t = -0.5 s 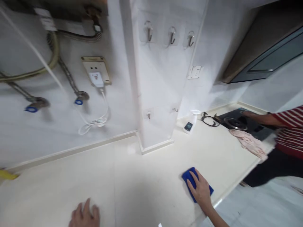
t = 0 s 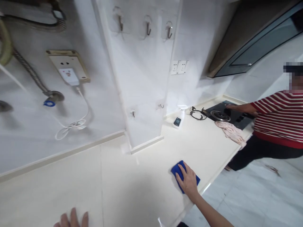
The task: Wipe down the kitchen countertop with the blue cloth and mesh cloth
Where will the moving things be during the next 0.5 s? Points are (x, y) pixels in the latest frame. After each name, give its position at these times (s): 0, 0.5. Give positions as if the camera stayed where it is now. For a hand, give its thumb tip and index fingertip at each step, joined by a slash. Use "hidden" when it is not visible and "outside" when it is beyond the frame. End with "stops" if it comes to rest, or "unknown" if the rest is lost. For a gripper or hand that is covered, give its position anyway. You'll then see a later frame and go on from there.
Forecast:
blue cloth: (184, 176) (188, 166)
right hand: (177, 173)/(179, 165) (183, 167)/(182, 158)

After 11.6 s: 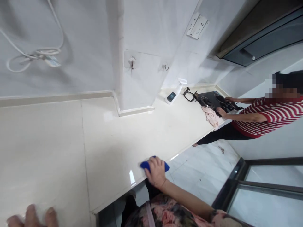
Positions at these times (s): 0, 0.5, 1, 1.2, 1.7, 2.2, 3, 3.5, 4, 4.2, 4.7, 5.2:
blue cloth: (154, 166) (140, 178) (185, 150) (169, 158) (134, 180) (173, 146) (133, 169) (131, 168) (133, 163) (134, 155) stops
right hand: (145, 169)/(146, 161) (133, 191)/(136, 183) (179, 150)/(180, 150) (162, 162)/(164, 162) (124, 197)/(125, 186) (167, 140)/(169, 135) (122, 180)/(118, 170) (122, 181)/(117, 171) (125, 172)/(118, 163) (126, 162)/(122, 154) (126, 159)/(122, 152) (125, 160)/(120, 152)

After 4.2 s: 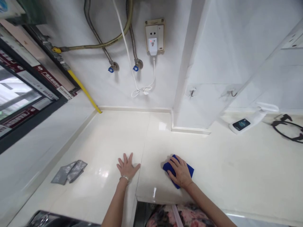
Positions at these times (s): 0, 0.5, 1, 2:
left hand: (138, 164)/(131, 155) (140, 157)/(131, 150) (140, 155)/(130, 148) (138, 144)/(132, 140)

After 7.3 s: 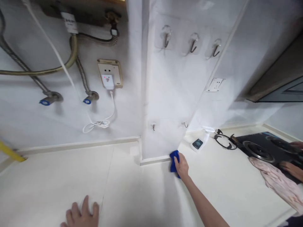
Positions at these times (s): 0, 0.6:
blue cloth: (175, 163) (133, 187)
right hand: (176, 159)/(178, 154) (124, 191)/(122, 184)

